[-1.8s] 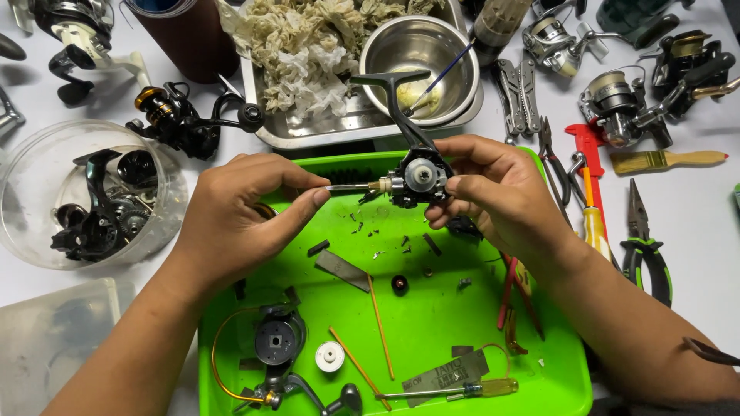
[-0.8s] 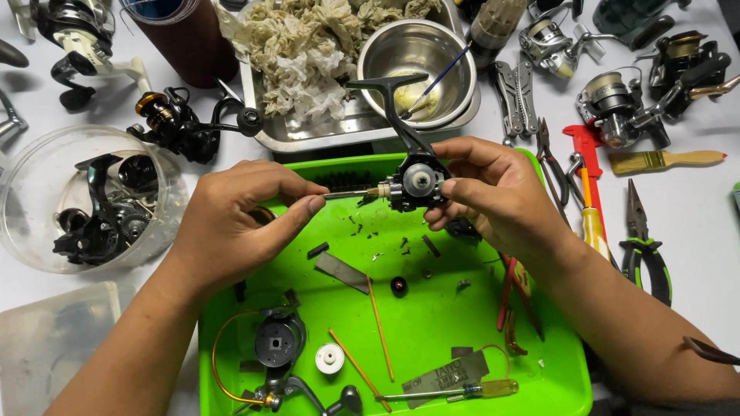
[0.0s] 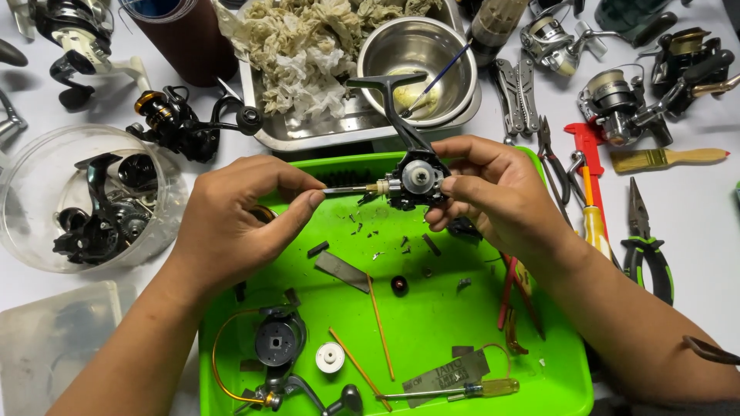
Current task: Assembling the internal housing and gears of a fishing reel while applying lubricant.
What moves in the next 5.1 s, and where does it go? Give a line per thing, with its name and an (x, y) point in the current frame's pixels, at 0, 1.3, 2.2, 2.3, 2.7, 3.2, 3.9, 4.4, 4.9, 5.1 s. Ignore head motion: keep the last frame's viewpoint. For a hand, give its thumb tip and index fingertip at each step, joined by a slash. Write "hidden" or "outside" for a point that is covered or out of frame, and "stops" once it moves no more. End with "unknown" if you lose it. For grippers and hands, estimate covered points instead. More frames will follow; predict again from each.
open black fishing reel body: (416, 174) (418, 178) (418, 176) (418, 176) (416, 177) (416, 178) (409, 192) (404, 201) (365, 204) (353, 201)
left hand: (318, 195)/(317, 197) (318, 192)/(312, 195) (325, 200)/(320, 199) (327, 200)/(322, 198) (330, 201)/(325, 197) (329, 201)/(326, 197) (326, 197)/(331, 138) (396, 182)/(405, 180) (346, 186)/(357, 187) (334, 185)/(345, 185)
right hand: (444, 187)/(430, 154) (444, 192)/(432, 156) (436, 202)/(429, 154) (437, 202)/(428, 155) (435, 202)/(428, 154) (435, 202)/(427, 156) (435, 214)/(418, 171) (433, 219)/(408, 155) (415, 206)/(404, 187) (391, 227)/(395, 222)

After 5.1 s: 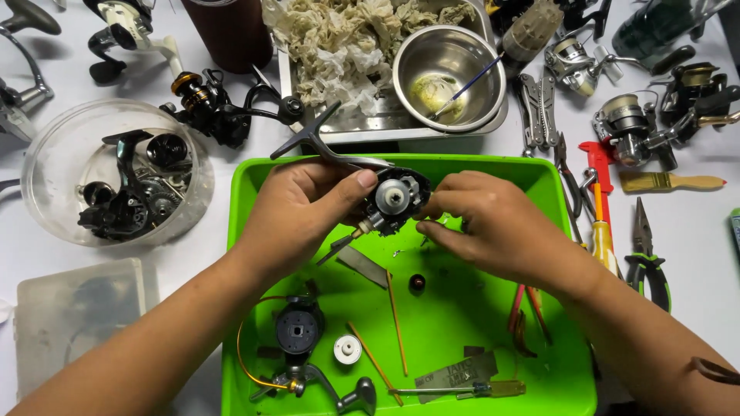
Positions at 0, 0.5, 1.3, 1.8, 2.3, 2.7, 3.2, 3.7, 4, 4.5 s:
open black fishing reel body: (393, 194) (384, 185) (366, 175) stops
small dark screw: hidden hidden hidden hidden hidden hidden (549, 193) (551, 213) hidden hidden
left hand: (379, 178)/(385, 179) (361, 169)/(369, 174) (340, 163)/(349, 161) (339, 164)/(349, 168) (341, 164)/(351, 164) (338, 160)/(348, 161) (336, 159)/(349, 165) (336, 158)/(347, 165) (336, 160)/(349, 160) (335, 160)/(350, 157)
right hand: (422, 224)/(427, 219) (397, 229)/(407, 231) (590, 186)/(588, 151) (626, 169)/(615, 160) (609, 178)/(598, 152) (609, 178)/(611, 146) (556, 205)/(554, 167) (561, 222)/(560, 192) (547, 205)/(549, 174) (545, 198)/(546, 170)

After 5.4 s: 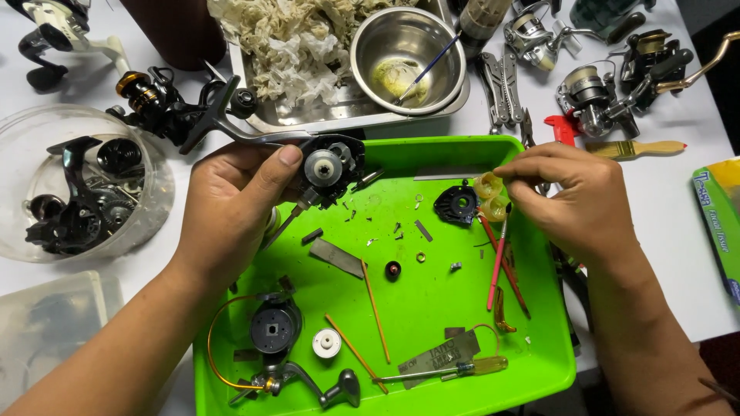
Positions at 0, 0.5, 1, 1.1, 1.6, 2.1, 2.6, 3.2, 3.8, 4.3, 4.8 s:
open black fishing reel body: (325, 165) (325, 165) (325, 165) (324, 165) (324, 164) (322, 164) (322, 164) (333, 177) (332, 178) (313, 163) (313, 164)
clump of crumpled paper towels: (295, 46) (295, 46) (295, 46) (295, 46) (295, 46) (295, 46) (295, 46) (295, 46) (281, 33) stops
left hand: (294, 154)/(309, 153) (293, 154)/(308, 153) (294, 154)/(309, 153) (294, 153)/(307, 155) (294, 154)/(309, 152) (291, 153)/(306, 160) (291, 153)/(306, 160) (306, 167)/(320, 168) (305, 168)/(321, 167) (281, 152)/(299, 149) (281, 154)/(301, 139)
right hand: (514, 179)/(499, 170) (515, 178)/(504, 167) (518, 180)/(505, 167) (518, 181)/(505, 168) (518, 183)/(506, 162) (565, 162)/(571, 152) (597, 193)/(602, 152) (349, 31)/outside (322, 6)/(334, 25) (315, 26)/(323, 25) (318, 49)/(330, 43)

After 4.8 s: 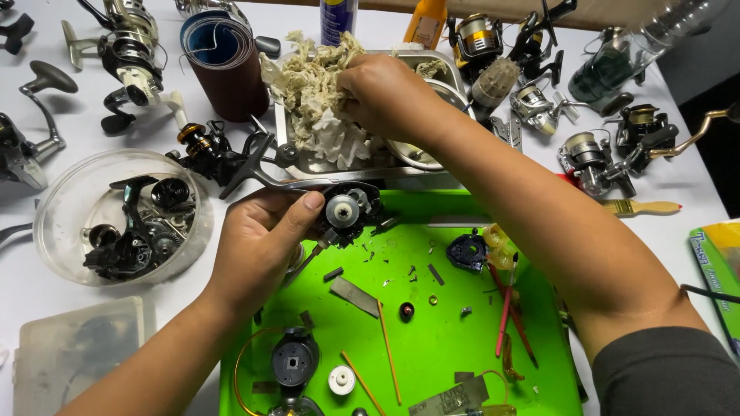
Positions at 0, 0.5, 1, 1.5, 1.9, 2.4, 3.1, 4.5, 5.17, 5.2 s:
open black fishing reel body: (343, 209) (344, 209) (346, 212) (362, 224) (367, 225) (375, 239) (380, 252) (385, 243) (372, 213) (372, 213)
yellow screwdriver with orange shaft: (567, 268) (567, 268) (567, 268) (567, 268) (567, 266) (580, 215) (576, 147) (543, 151) (466, 207) (464, 206)
small dark screw: (518, 228) (518, 228) (518, 228) (518, 228) (515, 226) (482, 193) (460, 151) (515, 188) (445, 281) (439, 281)
left hand: (319, 200)/(334, 187) (319, 200)/(334, 193) (321, 204)/(335, 200) (338, 214)/(348, 215) (344, 218)/(353, 212) (355, 226)/(367, 219) (363, 237)/(373, 229) (365, 233)/(370, 225) (347, 210)/(337, 192) (346, 210)/(337, 192)
right hand: (348, 108)/(359, 104) (341, 105)/(346, 107) (414, 80)/(418, 87) (573, 263)/(564, 227) (566, 286)/(562, 268) (589, 237)/(567, 192) (611, 155)/(626, 107) (559, 132)/(547, 119) (473, 177)/(467, 160) (469, 179)/(465, 163)

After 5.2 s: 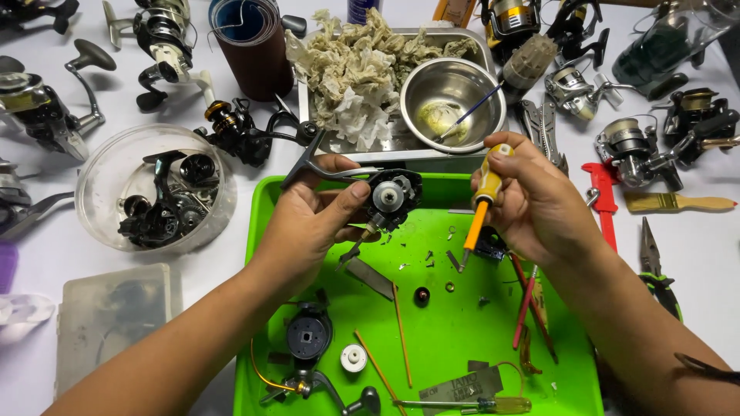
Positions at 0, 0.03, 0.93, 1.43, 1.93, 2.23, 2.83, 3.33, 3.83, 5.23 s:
open black fishing reel body: (388, 194) (389, 194) (398, 229) (413, 264) (422, 301) (421, 304) (417, 253) (431, 232) (433, 231) (422, 266)
yellow screwdriver with orange shaft: (487, 191) (485, 190) (495, 161) (474, 174) (473, 186) (452, 200) (445, 149) (467, 130) (468, 129) (429, 159)
small dark screw: (461, 267) (455, 267) (449, 72) (426, 70) (451, 94) (410, 115) (389, 60) (427, 33) hidden (364, 78)
left hand: (363, 189)/(354, 172) (362, 189)/(354, 172) (381, 211)/(384, 186) (406, 246)/(411, 211) (424, 284)/(408, 275) (417, 283)/(413, 275) (388, 234)/(397, 226) (379, 222)/(380, 225) (365, 204)/(379, 221) (400, 276)/(417, 247)
right hand: (496, 160)/(492, 143) (492, 162)/(489, 145) (520, 170)/(506, 150) (494, 180)/(455, 178) (448, 209)/(453, 186) (419, 233)/(434, 206) (408, 175)/(411, 161) (432, 151)/(434, 150) (431, 146)/(433, 147) (400, 188)/(405, 182)

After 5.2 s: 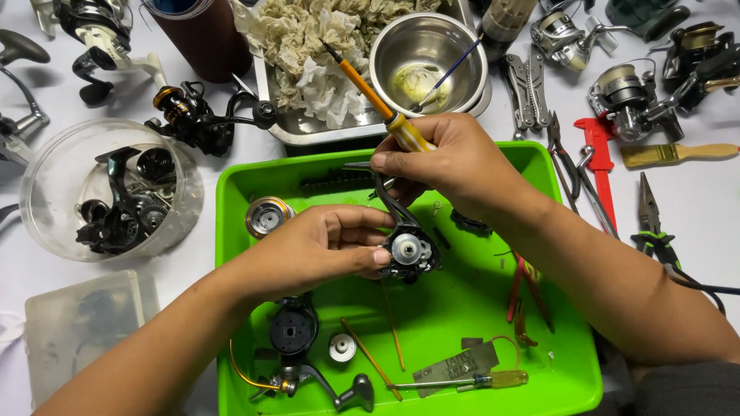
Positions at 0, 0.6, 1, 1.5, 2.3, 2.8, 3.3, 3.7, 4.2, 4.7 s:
open black fishing reel body: (407, 247) (404, 246) (378, 197) (359, 179) (375, 201) (383, 210) (389, 218) (394, 222) stops
yellow screwdriver with orange shaft: (404, 131) (402, 129) (444, 101) (542, 111) (610, 81) (602, 116) (559, 155) (530, 170) (518, 178) (506, 194)
small dark screw: (325, 44) (326, 44) outside (435, 62) (451, 77) (449, 190) (424, 219) hidden hidden hidden
left hand: (383, 260)/(401, 227) (383, 259)/(399, 226) (360, 216)/(367, 176) (345, 202)/(350, 161) (359, 222)/(365, 186) (367, 231)/(372, 197) (375, 240)/(382, 203) (380, 243)/(385, 207) stops
right hand: (376, 165)/(382, 159) (376, 165)/(379, 157) (409, 127)/(407, 116) (535, 140)/(536, 104) (639, 105)/(673, 40) (656, 101)/(628, 83) (588, 156)/(659, 54) (542, 188)/(617, 91) (521, 196)/(601, 119) (514, 218)/(595, 148)

